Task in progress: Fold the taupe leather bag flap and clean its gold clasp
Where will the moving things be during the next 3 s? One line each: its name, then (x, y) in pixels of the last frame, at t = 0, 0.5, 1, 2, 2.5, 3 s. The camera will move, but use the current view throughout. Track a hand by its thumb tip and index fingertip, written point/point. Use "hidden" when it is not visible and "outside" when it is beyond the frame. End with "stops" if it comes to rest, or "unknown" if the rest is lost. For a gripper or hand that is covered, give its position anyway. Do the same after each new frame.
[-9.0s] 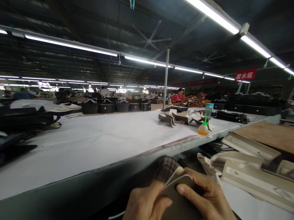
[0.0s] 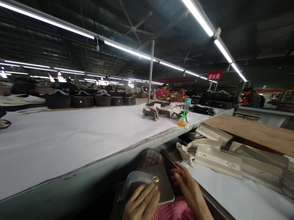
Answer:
taupe leather bag flap with gold clasp: (143, 191) (140, 190) (139, 191) (151, 179) (147, 185) (141, 185)
crumpled white cleaning cloth: (185, 154) (185, 154) (185, 154) (185, 154) (184, 145) (184, 141)
left hand: (152, 208)/(159, 195) (155, 205)/(163, 195) (152, 204)/(161, 192) (151, 186)/(156, 176) (141, 167)/(138, 172) (137, 165)/(135, 165)
right hand: (175, 174)/(173, 163) (167, 182)/(166, 176) (170, 179)/(167, 177) (163, 182)/(161, 180) (175, 153)/(175, 147) (186, 141)/(185, 140)

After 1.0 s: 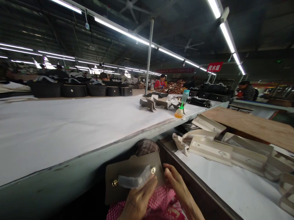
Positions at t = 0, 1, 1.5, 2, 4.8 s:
taupe leather bag flap with gold clasp: (134, 179) (146, 169) (142, 175) (136, 174) (147, 179)
crumpled white cleaning cloth: (181, 144) (181, 144) (181, 136) (181, 132) (171, 163)
left hand: (147, 191)/(156, 180) (146, 176)/(152, 166) (136, 158)/(133, 162) (133, 156)/(130, 155) (146, 152)/(148, 146)
right hand: (166, 168)/(162, 166) (158, 171)/(156, 169) (172, 143)/(172, 138) (182, 132)/(181, 131) (165, 160)/(168, 169)

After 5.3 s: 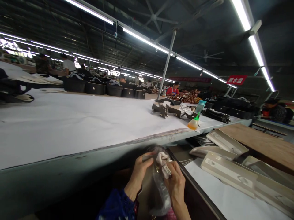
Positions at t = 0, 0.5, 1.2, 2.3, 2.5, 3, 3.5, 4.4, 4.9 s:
crumpled white cleaning cloth: (164, 164) (163, 167) (172, 171) (165, 161) (165, 161) (161, 164) (170, 163) (158, 160) (170, 152)
left hand: (156, 158)/(156, 154) (155, 157)/(155, 154) (154, 157)/(155, 154) (155, 159)/(155, 156) (155, 158)/(155, 155) (153, 158)/(154, 155) (151, 158)/(152, 154) (151, 159)/(152, 155) (149, 160)/(151, 154)
right hand: (162, 164)/(162, 164) (161, 166)/(161, 165) (169, 168)/(169, 173) (162, 160)/(163, 161) (162, 162)/(162, 161) (159, 163)/(159, 161) (166, 160)/(166, 163) (158, 162)/(158, 158) unknown

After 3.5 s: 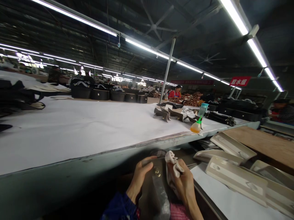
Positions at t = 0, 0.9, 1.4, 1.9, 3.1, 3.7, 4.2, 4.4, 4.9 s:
taupe leather bag flap with gold clasp: (156, 192) (154, 194) (155, 189) (153, 189) (153, 178) (146, 170) (148, 173) stops
crumpled white cleaning cloth: (173, 167) (161, 164) (173, 157) (181, 152) (181, 152) (184, 154) (182, 159) (181, 153) (181, 156)
left hand: (153, 162)/(155, 158) (154, 163)/(154, 159) (151, 163)/(153, 158) (148, 163)/(150, 157) (135, 143)/(133, 134) (129, 141)/(127, 133) (131, 144)/(130, 136) (131, 146)/(129, 138) (134, 146)/(130, 138)
right hand: (168, 164)/(169, 167) (161, 166)/(161, 162) unknown

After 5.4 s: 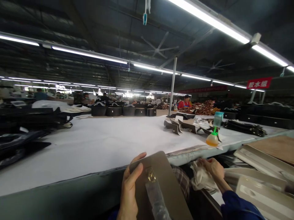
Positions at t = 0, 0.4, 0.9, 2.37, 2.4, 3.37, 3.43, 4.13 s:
taupe leather bag flap with gold clasp: (160, 189) (154, 187) (169, 196) (176, 211) (176, 211) (177, 211) stops
crumpled white cleaning cloth: (201, 176) (202, 174) (207, 170) hidden hidden hidden hidden hidden
left hand: (143, 160)/(142, 153) (139, 159)/(139, 152) (151, 171)/(148, 160) (172, 185)/(168, 171) (172, 186)/(168, 171) (172, 191)/(169, 174) (172, 191)/(170, 174) unknown
right hand: (204, 160)/(207, 160) (199, 157)/(203, 153) (183, 174)/(173, 149) (179, 181)/(172, 165) (178, 181)/(172, 166) (181, 181)/(172, 168) (181, 181)/(172, 168) (182, 184)/(174, 168)

